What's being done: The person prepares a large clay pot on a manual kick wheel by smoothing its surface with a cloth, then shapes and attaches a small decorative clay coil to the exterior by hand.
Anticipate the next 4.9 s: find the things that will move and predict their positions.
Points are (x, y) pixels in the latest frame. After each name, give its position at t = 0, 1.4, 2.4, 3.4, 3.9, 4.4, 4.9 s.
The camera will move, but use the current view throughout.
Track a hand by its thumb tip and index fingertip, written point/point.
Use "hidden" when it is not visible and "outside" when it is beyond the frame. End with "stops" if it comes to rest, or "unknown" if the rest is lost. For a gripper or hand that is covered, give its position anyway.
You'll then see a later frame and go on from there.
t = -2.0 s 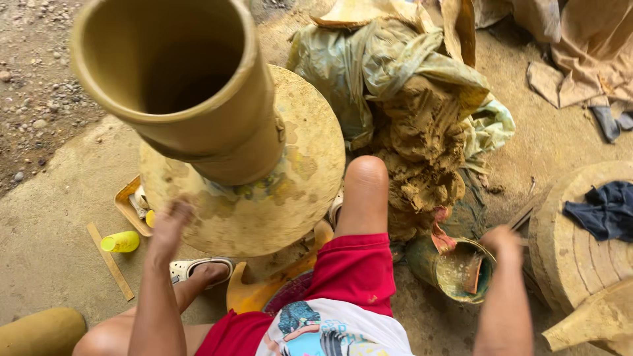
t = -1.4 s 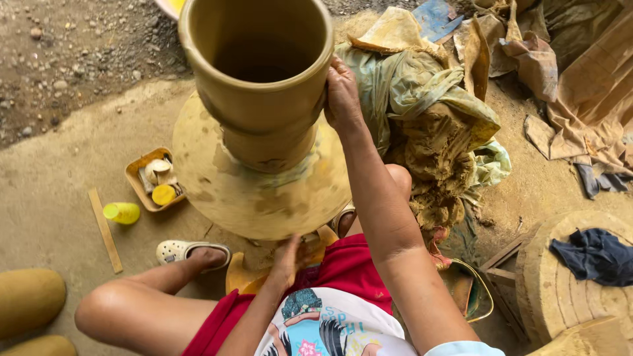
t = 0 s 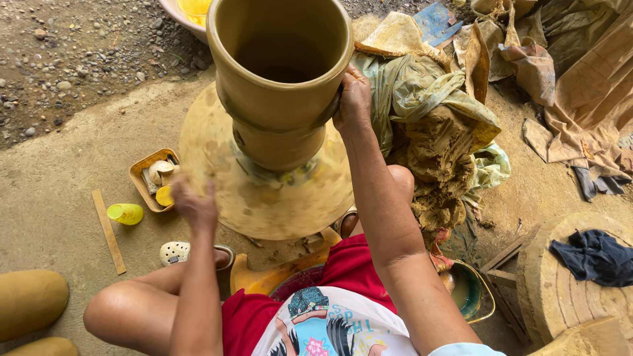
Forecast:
round pottery wheel: (272, 188) (267, 183) (258, 176) (265, 183) (269, 176) (263, 162) (263, 162)
tall clay pot: (279, 84) (280, 82) (266, 76) (287, 137) stops
left hand: (217, 188)/(199, 186) (320, 248)/(318, 247) (222, 199)/(200, 204) (282, 230)/(244, 239) (286, 225)/(250, 231) (228, 233)/(214, 228) (224, 229)/(213, 224)
right hand: (334, 74)/(330, 59) (337, 71)/(333, 55) (345, 92)/(362, 77) (293, 175)/(298, 165) (302, 170)/(304, 167) outside (501, 238)/(503, 233)

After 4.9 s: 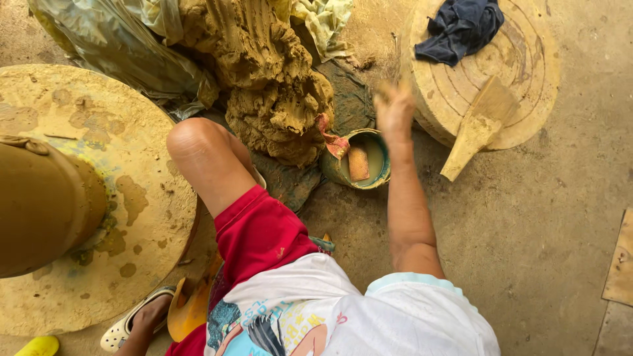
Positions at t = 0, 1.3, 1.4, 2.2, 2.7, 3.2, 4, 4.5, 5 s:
red clay-stained cloth: (333, 140) (333, 140) (324, 138) (361, 138) (340, 157) (341, 164) (357, 159) (426, 165) (408, 144)
left hand: (134, 294)/(124, 295) (130, 299)/(124, 298) (127, 300)/(120, 300) outside (107, 312)/(98, 312) (131, 293)/(122, 293) (272, 234)/(266, 189) (414, 152)/(421, 145) (425, 138)/(427, 129)
right hand: (378, 99)/(377, 93) (351, 147)/(353, 142) (333, 146)/(340, 142) (365, 132)/(368, 125) (341, 163)/(336, 158) (342, 160)/(339, 162) (361, 150)/(366, 142) (398, 156)/(418, 160) (359, 162)/(369, 145)

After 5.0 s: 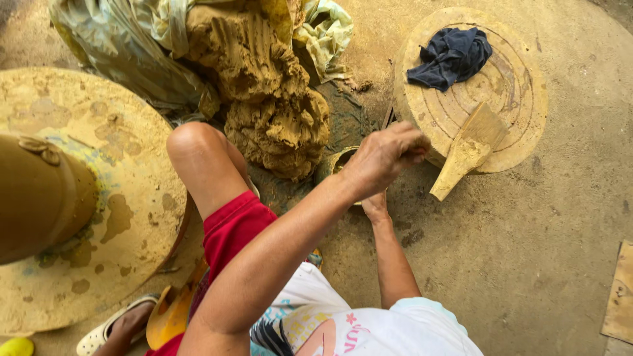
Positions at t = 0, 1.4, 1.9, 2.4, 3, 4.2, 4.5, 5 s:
round pottery wheel: (107, 208) (107, 208) (144, 220) (129, 217) (131, 218) (135, 217) (146, 218) (137, 219)
tall clay pot: (42, 196) (42, 196) outside outside outside outside outside outside
red clay-stained cloth: (401, 163) outside (78, 74) (73, 70) (66, 83) (75, 76) (75, 85) (76, 79)
left hand: (419, 158)/(420, 150) (160, 221)/(151, 219) (43, 271)/(30, 289) (219, 241)/(221, 234) (221, 242)/(224, 235) (104, 280)/(103, 296) (18, 300)/(43, 292) (228, 236)/(231, 231)
right hand: (356, 178)/(367, 161) outside (27, 71)/(35, 82) (18, 71)/(33, 80) (8, 80)/(31, 92) (25, 68)/(39, 77) (14, 78)/(30, 87) (19, 79)/(39, 91)

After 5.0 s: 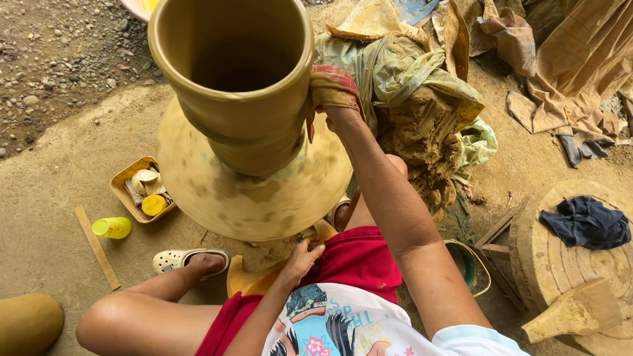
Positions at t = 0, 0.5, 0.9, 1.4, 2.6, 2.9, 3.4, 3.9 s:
tall clay pot: (240, 87) (248, 85) (240, 87) (241, 87) (244, 91) (245, 89) (241, 91) (244, 100)
red clay-stained cloth: (333, 90) (344, 89) (333, 98) (335, 96) (346, 100) stops
left hand: (323, 245)/(321, 242) (189, 183)/(179, 181) (297, 232)/(295, 234) (317, 243)/(317, 243) (320, 248)/(318, 242) (257, 217)/(267, 206) (291, 238)/(294, 240) (318, 247)/(318, 244)
right hand: (310, 74)/(310, 85) (321, 74)/(319, 82) (314, 77)/(314, 89) (312, 74)/(312, 83) (318, 72)/(320, 76) (322, 70)/(323, 75) (318, 67)/(323, 74) (324, 70)/(331, 76)

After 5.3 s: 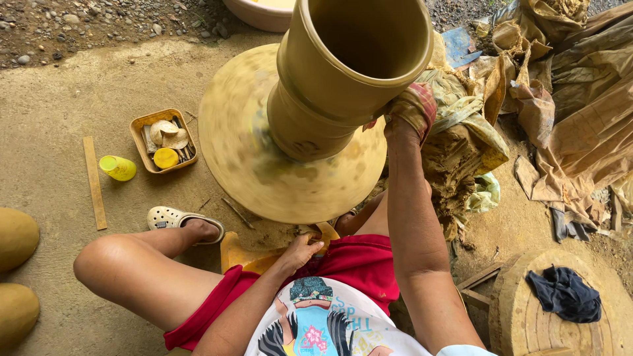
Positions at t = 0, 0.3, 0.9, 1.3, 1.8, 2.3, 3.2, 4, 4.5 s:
round pottery wheel: (291, 175) (294, 174) (279, 169) (283, 170) (273, 154) (286, 155) (278, 174) (273, 165) (277, 165)
tall clay pot: (339, 77) (343, 74) (316, 81) (330, 82) (346, 84) (392, 101) (315, 89) (314, 73) (324, 76)
red clay-stained cloth: (412, 107) (413, 105) (408, 103) (466, 115) (510, 245) (451, 284) (414, 277) stops
left hand: (323, 242)/(322, 237) (323, 242)/(321, 237) (321, 239)/(320, 234) (317, 242)/(316, 236) (302, 236)/(301, 227) (289, 222)/(290, 213) (211, 163)/(190, 158) (207, 157)/(186, 157) (217, 168)/(199, 173)
right hand: (411, 89)/(412, 89) (410, 86)/(411, 88) (391, 76)/(394, 81) (451, 76)/(455, 80) (497, 233)/(505, 235) (429, 275)/(443, 276) (428, 251)/(429, 249) (433, 250)/(437, 249) (427, 243)/(431, 240)

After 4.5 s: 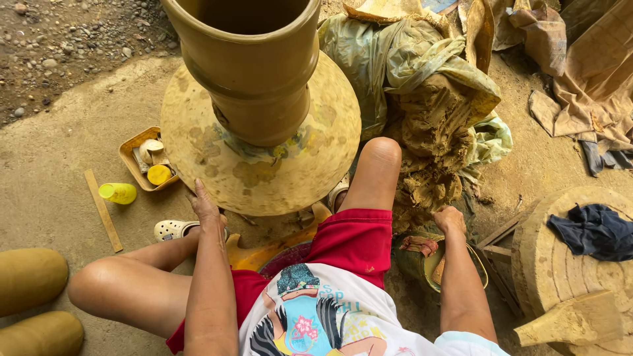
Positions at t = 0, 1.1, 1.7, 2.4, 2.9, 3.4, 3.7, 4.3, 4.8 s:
tall clay pot: (249, 64) (268, 52) (258, 57) stops
small lump of clay: hidden hidden hidden (305, 211) (292, 235) (296, 234) (298, 235) (307, 242) (274, 233)
left hand: (196, 179)/(186, 187) (203, 190)/(176, 190) (213, 188)/(186, 189) (304, 217)/(302, 193) (291, 237)/(291, 222) (291, 243)/(287, 223) (294, 246)/(289, 224) (300, 254)/(300, 239) (271, 240)/(270, 223)
right hand: (433, 211)/(438, 207) (424, 155)/(444, 139) (426, 159)/(435, 157) (318, 220)/(310, 207) (296, 243)/(293, 221) (302, 241)/(296, 224) (302, 236)/(300, 223) (304, 245)/(306, 226) (329, 209)/(328, 203)

